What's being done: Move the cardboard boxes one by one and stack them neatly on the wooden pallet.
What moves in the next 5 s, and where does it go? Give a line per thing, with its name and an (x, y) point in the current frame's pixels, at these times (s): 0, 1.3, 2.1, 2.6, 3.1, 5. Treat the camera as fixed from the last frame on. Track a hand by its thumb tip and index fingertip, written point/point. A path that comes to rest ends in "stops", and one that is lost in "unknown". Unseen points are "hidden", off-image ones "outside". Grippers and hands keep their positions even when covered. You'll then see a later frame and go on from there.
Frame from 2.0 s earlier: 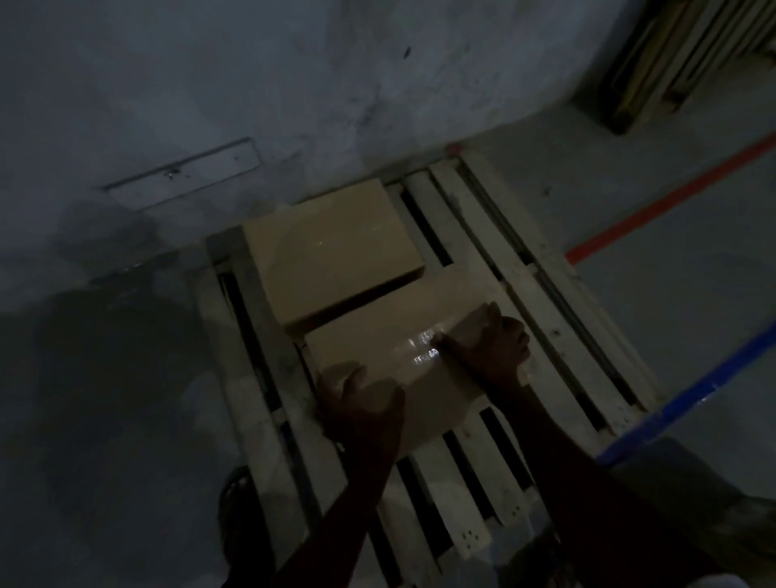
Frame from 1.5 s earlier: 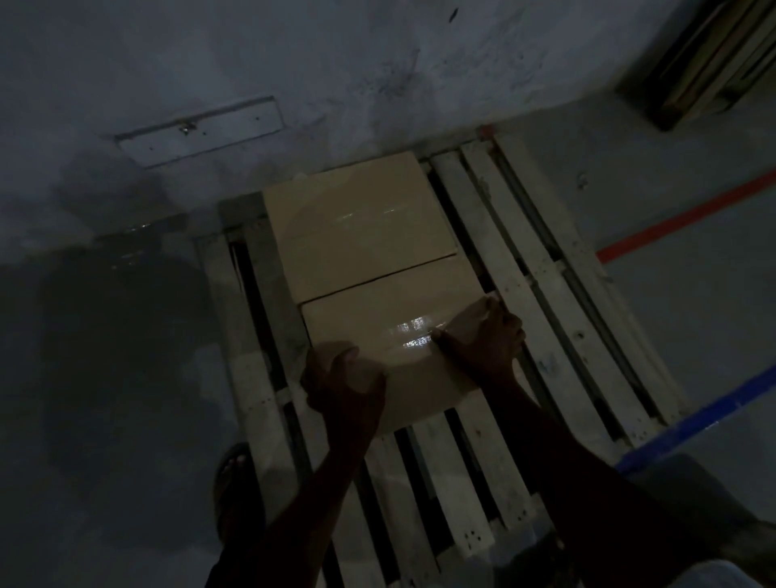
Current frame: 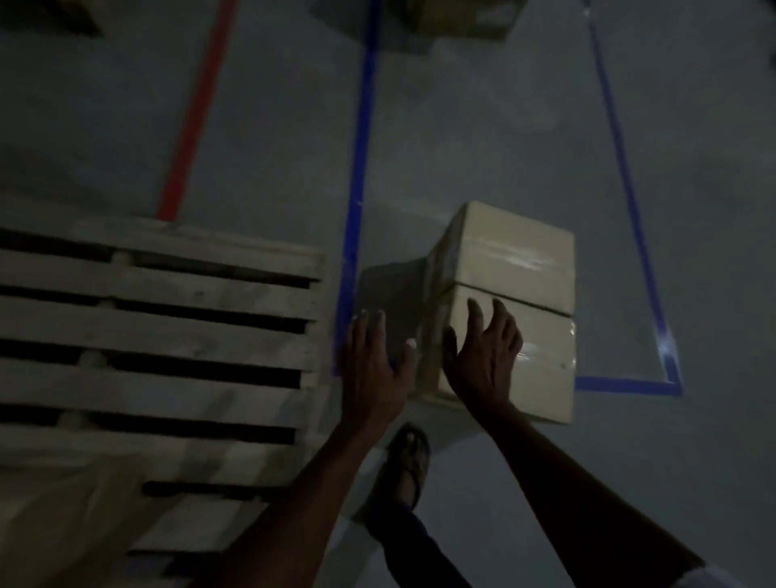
taped brown cardboard box: (515, 354) (441, 329) (268, 341) (149, 297) outside (122, 284)
left hand: (412, 340)/(381, 313) (445, 311)/(412, 284) (119, 333)/(151, 376) unknown
right hand: (451, 331)/(476, 307) (498, 315)/(515, 323) (321, 256)/(328, 271) unknown

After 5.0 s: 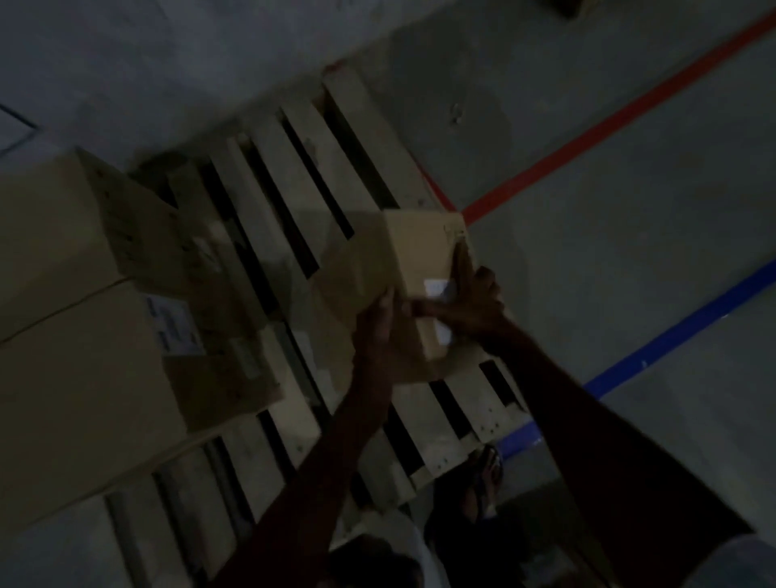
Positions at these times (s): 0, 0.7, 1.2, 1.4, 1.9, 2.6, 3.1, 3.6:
taped brown cardboard box: (390, 291) (383, 303) (319, 311) (323, 313) (271, 213) (258, 217) (259, 223) (259, 223)
left hand: (392, 301)/(391, 294) (369, 317)/(293, 306) (294, 335)/(222, 328) (302, 336)/(243, 322) (252, 242)/(204, 217) (268, 285)/(233, 231) (287, 301)/(255, 272) outside/(505, 528)
right hand: (401, 305)/(468, 233) (433, 302)/(458, 261) (360, 304)/(380, 267) (348, 306)/(383, 267) (292, 224)/(332, 169) (309, 243)/(282, 226) (336, 325)/(345, 281) outside

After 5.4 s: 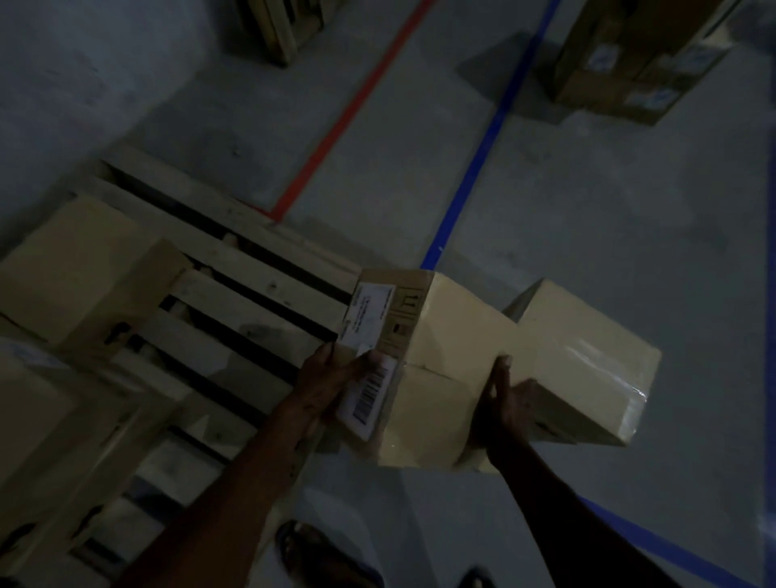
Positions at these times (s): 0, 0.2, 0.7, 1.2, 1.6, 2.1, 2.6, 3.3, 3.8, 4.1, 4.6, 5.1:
taped brown cardboard box: (424, 370) (409, 357) (337, 302) (280, 248) (230, 226) (246, 276) (260, 315) (239, 319) (191, 331) (188, 335) (178, 337) (178, 337)
left hand: (391, 362)/(364, 349) (394, 353)/(361, 345) (277, 259)/(272, 275) (196, 209)/(216, 217) (206, 212)/(243, 231) (207, 272)/(245, 265) (209, 350)/(228, 360) (205, 303)/(144, 324) (165, 320)/(107, 338) (194, 321)/(144, 328) (209, 349)/(156, 321) (390, 271)/(363, 255)
right hand: (499, 356)/(500, 372) (439, 323)/(445, 311) (331, 261)/(369, 236) (199, 143)/(252, 172) (244, 185)/(249, 162) (246, 263)/(241, 231) (292, 325)/(267, 319) (237, 290)/(239, 251) (198, 298)/(193, 263) (188, 298)/(184, 264) (229, 332)/(214, 301) (419, 298)/(435, 264)

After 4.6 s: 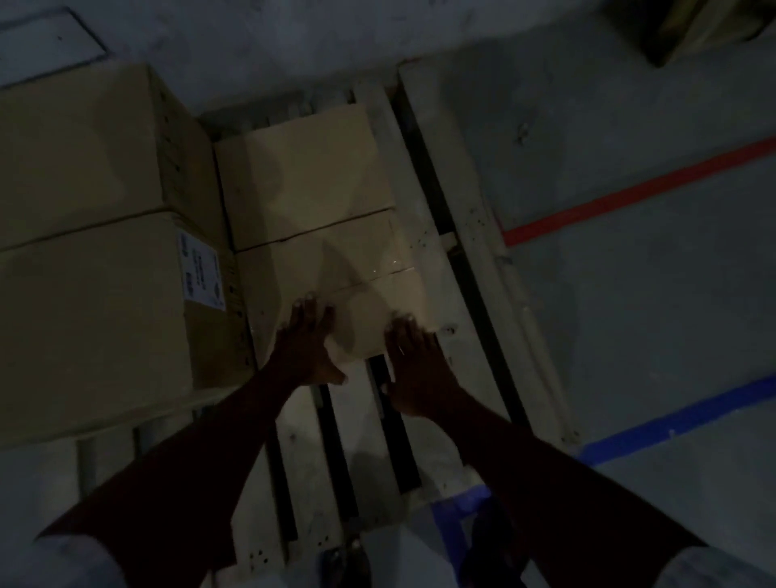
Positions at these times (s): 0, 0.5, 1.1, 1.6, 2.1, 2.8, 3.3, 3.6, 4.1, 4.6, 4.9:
taped brown cardboard box: outside outside outside outside outside outside outside (588, 416) (333, 229) (308, 206) (303, 187)
left hand: (349, 376)/(325, 300) (679, 571)/(639, 480) outside outside outside outside (757, 455)/(568, 430) (412, 301)/(388, 271) (319, 336)/(309, 337) (340, 246)/(270, 267) (348, 252)/(302, 249)
right hand: (380, 379)/(391, 326) outside outside outside outside outside outside (725, 323)/(742, 304) (443, 285)/(453, 238) (364, 202)/(424, 193) (334, 207)/(371, 147)

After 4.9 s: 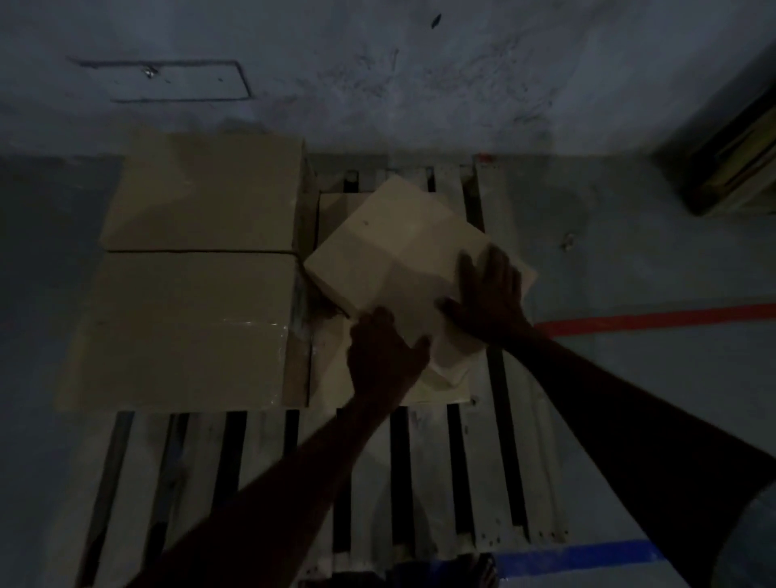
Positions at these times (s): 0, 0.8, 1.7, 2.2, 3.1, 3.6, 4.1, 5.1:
taped brown cardboard box: (418, 276) (410, 184) (385, 204) (385, 196) stops
left hand: (433, 331)/(391, 314) (381, 240)/(334, 179) (353, 266)/(335, 218) (453, 384)/(432, 337) outside outside outside outside
right hand: (433, 294)/(465, 249) (430, 232)/(468, 209) (430, 233)/(448, 204) (504, 403)/(534, 376) outside outside outside outside

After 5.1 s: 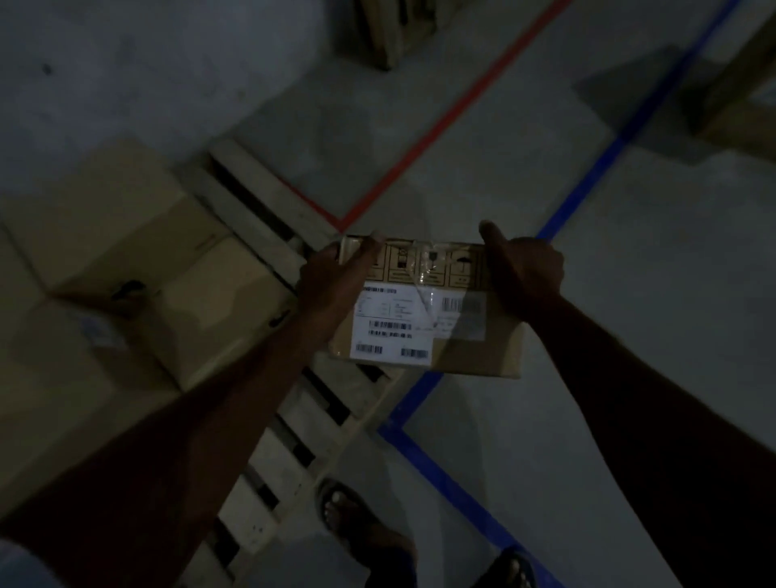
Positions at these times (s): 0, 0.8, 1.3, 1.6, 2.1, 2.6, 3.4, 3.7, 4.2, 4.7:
taped brown cardboard box: (427, 306) (197, 284) (205, 291) (212, 285) (181, 273) (174, 283) stops
left hand: (380, 237)/(375, 260) (194, 321)/(181, 349) (225, 310)/(168, 316) (208, 278)/(146, 252) (154, 287)/(75, 302) (146, 303)/(82, 316) (167, 299)/(138, 293) (158, 286)/(141, 293) (135, 201)/(107, 231) (134, 208)/(99, 237)
right hand: (494, 217)/(496, 267) (241, 264)/(249, 233) (262, 277)/(276, 230) (258, 312)/(276, 257) (219, 259)/(231, 215) (215, 264)/(220, 221) (206, 283)/(223, 260) (109, 227)/(112, 214) (45, 192)/(52, 185) (40, 202)/(40, 190)

